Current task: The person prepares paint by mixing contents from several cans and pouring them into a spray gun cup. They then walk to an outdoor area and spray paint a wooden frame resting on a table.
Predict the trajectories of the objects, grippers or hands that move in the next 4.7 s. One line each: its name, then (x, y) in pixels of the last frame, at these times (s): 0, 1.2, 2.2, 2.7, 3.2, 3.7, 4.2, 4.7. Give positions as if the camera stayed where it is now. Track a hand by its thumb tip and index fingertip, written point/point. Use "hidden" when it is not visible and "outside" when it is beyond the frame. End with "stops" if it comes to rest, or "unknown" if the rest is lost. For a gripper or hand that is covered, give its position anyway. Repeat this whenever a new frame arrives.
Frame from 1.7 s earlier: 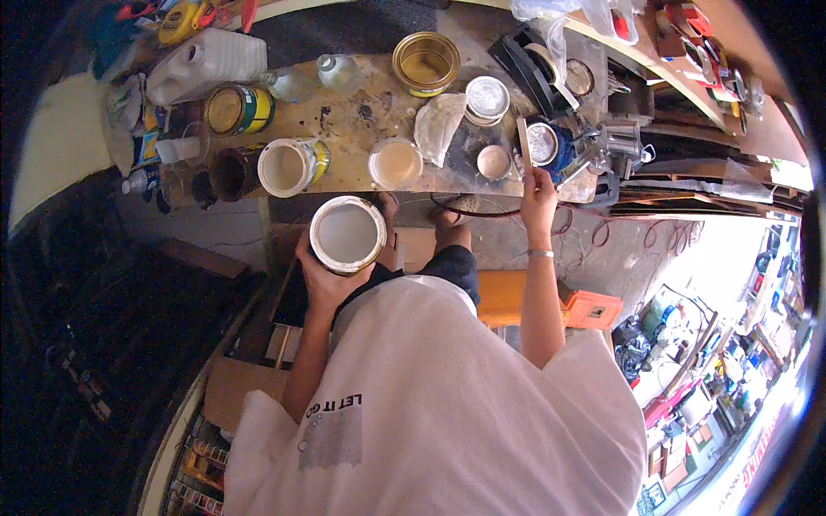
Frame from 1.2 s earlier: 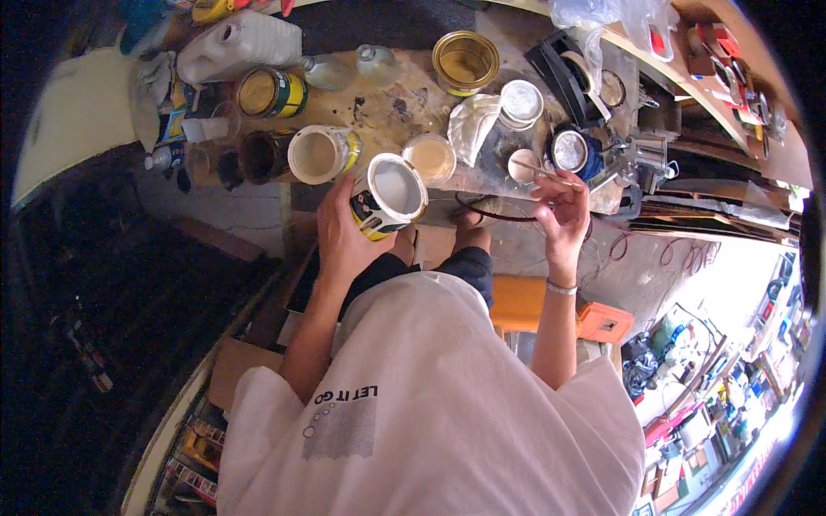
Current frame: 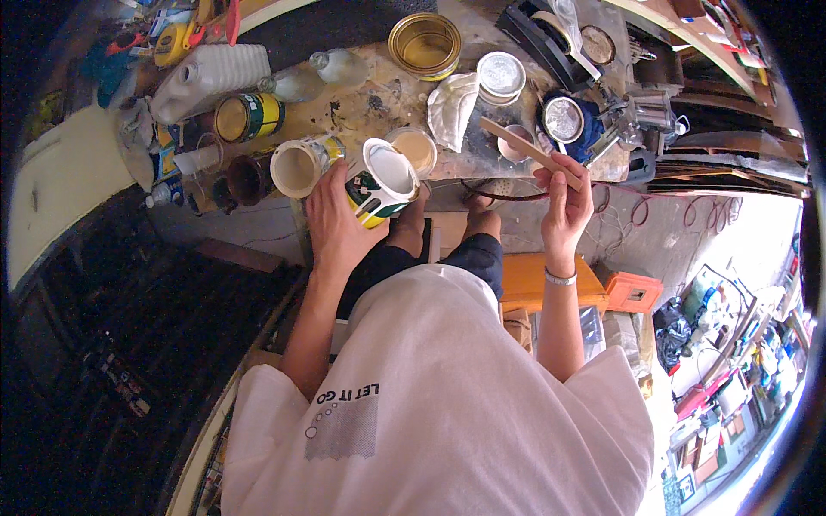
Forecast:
open can of white paint: (381, 182) (377, 182) (365, 186) (350, 188) (360, 193) (353, 196) (362, 212) (371, 181)
wooden stir stick: (528, 151) (493, 149) (413, 172) (422, 178) (401, 168) (422, 175) (424, 151) (437, 134)
left hand: (381, 215)/(343, 160) (374, 220)/(340, 160) (385, 224)/(332, 173) (392, 217)/(326, 180) (394, 226)/(339, 180) (406, 219)/(335, 197) (418, 218)/(356, 212) (417, 188)/(370, 177)
right hand: (559, 172)/(555, 156) (521, 173)/(517, 154) (459, 213)/(426, 191) (462, 220)/(439, 193) (446, 203)/(412, 183) (458, 209)/(436, 184) (434, 154)/(427, 142) (453, 131)/(450, 123)

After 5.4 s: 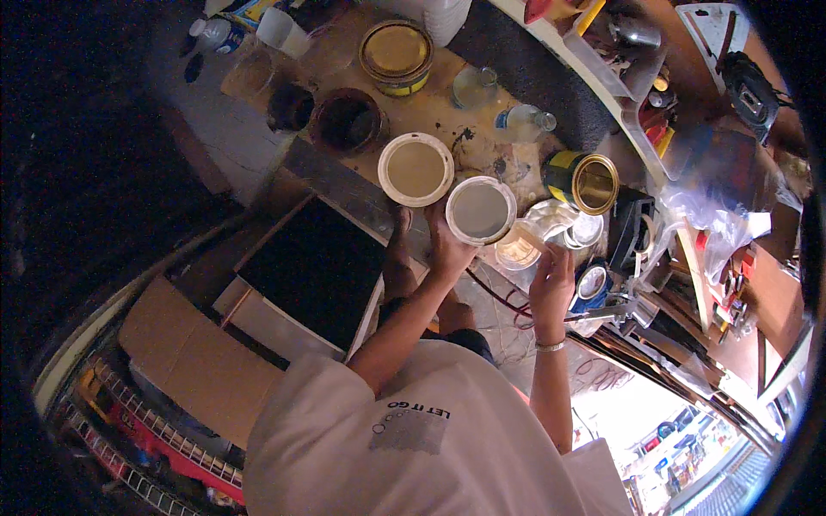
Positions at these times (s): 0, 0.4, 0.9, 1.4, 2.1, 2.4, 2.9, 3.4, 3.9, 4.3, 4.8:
open can of white paint: (479, 210) (494, 196) stops
wooden stir stick: (532, 240) (531, 240) (530, 236) (527, 243) (524, 246) (517, 249) stops
white plastic jug: (426, 15) (426, 15) outside outside hidden (262, 222) (426, 316) (439, 274) (428, 268) (425, 268) (417, 267)
left hand: (485, 232)/(453, 196) (483, 249)/(452, 213) outside outside unknown
right hand: (548, 253)/(550, 246) (543, 253)/(545, 246) (541, 244)/(544, 241) (536, 252)/(538, 252) (532, 245)/(538, 246) (528, 247)/(533, 248) (533, 255)/(539, 251) (530, 262)/(536, 260) (527, 264)/(533, 260) stops

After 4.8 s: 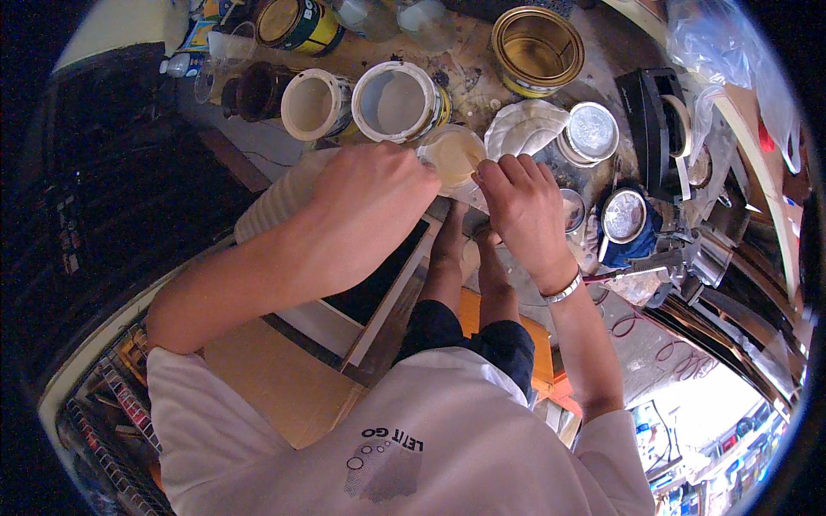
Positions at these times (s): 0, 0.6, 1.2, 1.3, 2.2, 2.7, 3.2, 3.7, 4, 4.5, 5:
white plastic jug: (306, 196) (305, 197) (307, 200) (310, 199) (110, 126) outside outside outside outside outside outside
left hand: (398, 192)/(405, 183) (402, 195)/(411, 185) (397, 195)/(406, 181) (394, 196)/(403, 181) (92, 158)/(73, 121) (146, 0)/outside outside outside outside outside outside
right hand: (484, 186)/(488, 173) (485, 186)/(487, 174) (483, 185)/(488, 176) (484, 185)/(489, 175) (474, 176)/(481, 175) (479, 175)/(485, 178) (475, 189)/(480, 193) (480, 172)/(488, 183) (471, 175)/(478, 187) stops

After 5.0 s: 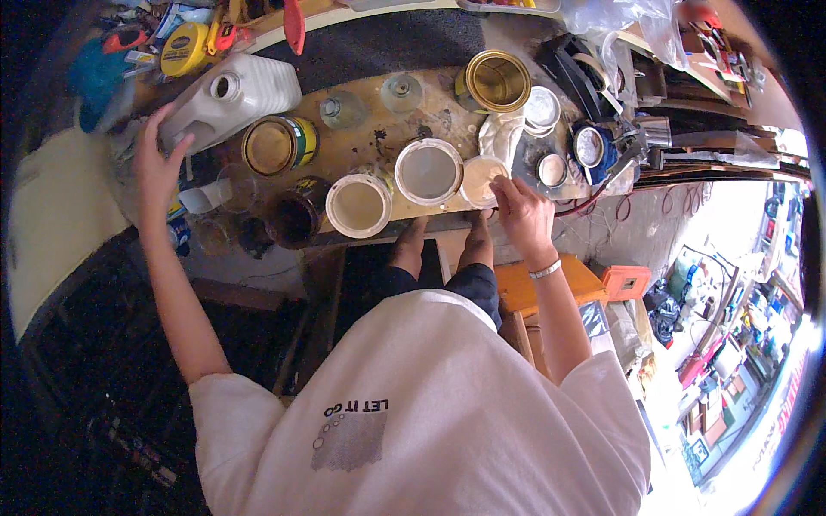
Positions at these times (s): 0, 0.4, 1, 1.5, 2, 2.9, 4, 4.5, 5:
wooden stir stick: (492, 184) (488, 187) (495, 191) (541, 216) (643, 296) (679, 315) hidden (673, 226) (633, 216)
clear plastic cup of beige paint: (484, 182) (484, 182) (482, 183) (517, 228) (617, 299) (656, 301) (523, 155) (631, 209) (598, 210)
left hand: (185, 129)/(170, 104) (396, 271)/(385, 261) (501, 190)/(463, 178) (516, 219)/(475, 201) (591, 247)/(551, 271) (635, 259)/(616, 277) (528, 175)/(501, 127) (614, 214)/(603, 161) (585, 213)/(566, 169)
right hand: (496, 189)/(503, 192) (497, 191)/(505, 193) (503, 189)/(509, 189) (558, 229)/(560, 220) (644, 302)/(653, 296) (698, 311)/(703, 311) (640, 228)/(645, 221) (676, 242)/(683, 235) (642, 230)/(650, 224)

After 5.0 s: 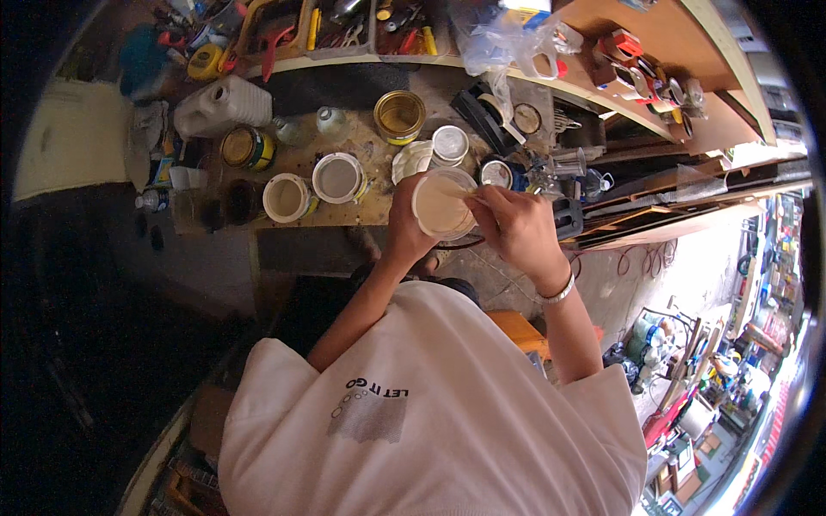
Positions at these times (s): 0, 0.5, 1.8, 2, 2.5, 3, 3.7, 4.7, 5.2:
wooden stir stick: (458, 195) (408, 210) (416, 207) (411, 204) (406, 209) (402, 217) (401, 211) hidden hidden
white plastic jug: (223, 107) (223, 107) (223, 107) (220, 111) (215, 103) (165, 105) (262, 280) (333, 258) (324, 259)
clear plastic cup of beige paint: (445, 204) (406, 219) (389, 211) stops
left hand: (455, 221)/(429, 179) (421, 235)/(399, 201) (205, 165)/(193, 159) (192, 121)/(186, 100) (187, 107)/(186, 88) (120, 116)/(117, 96) (241, 306)/(231, 283) (358, 253)/(360, 235) (358, 246)/(362, 229)
right hand: (471, 207)/(481, 202) (417, 219)/(424, 215) (419, 214)/(424, 216) (415, 209)/(423, 212) (411, 212)/(417, 216) (406, 218)/(413, 218) (406, 213)/(414, 212) (401, 214)/(410, 211) (401, 216)/(407, 214)

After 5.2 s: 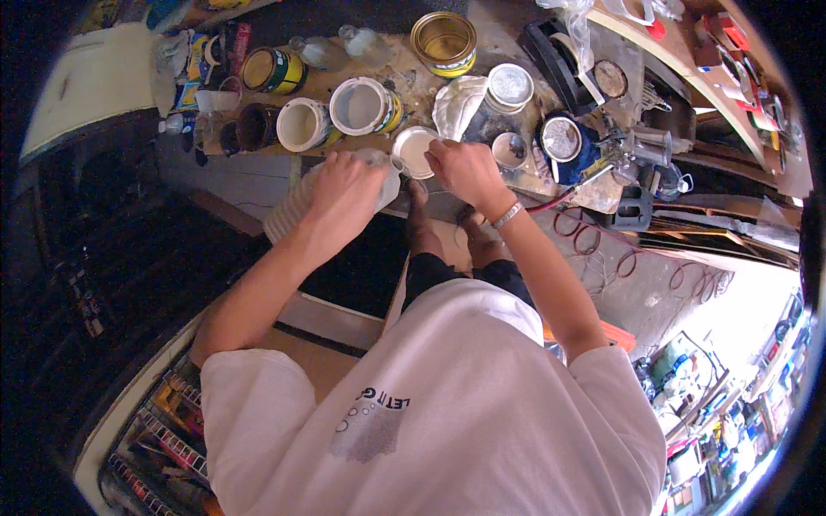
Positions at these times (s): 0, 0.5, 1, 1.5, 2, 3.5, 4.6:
white plastic jug: (330, 196) (325, 190) (324, 188) (322, 185) (335, 186) (163, 44) (235, 28)
left hand: (369, 187)/(379, 168) (371, 176)/(376, 170) (372, 175)/(383, 162) (375, 172)/(387, 160) (365, 185)/(375, 164) (142, 65)/(143, 42) (202, 40)/(207, 21)

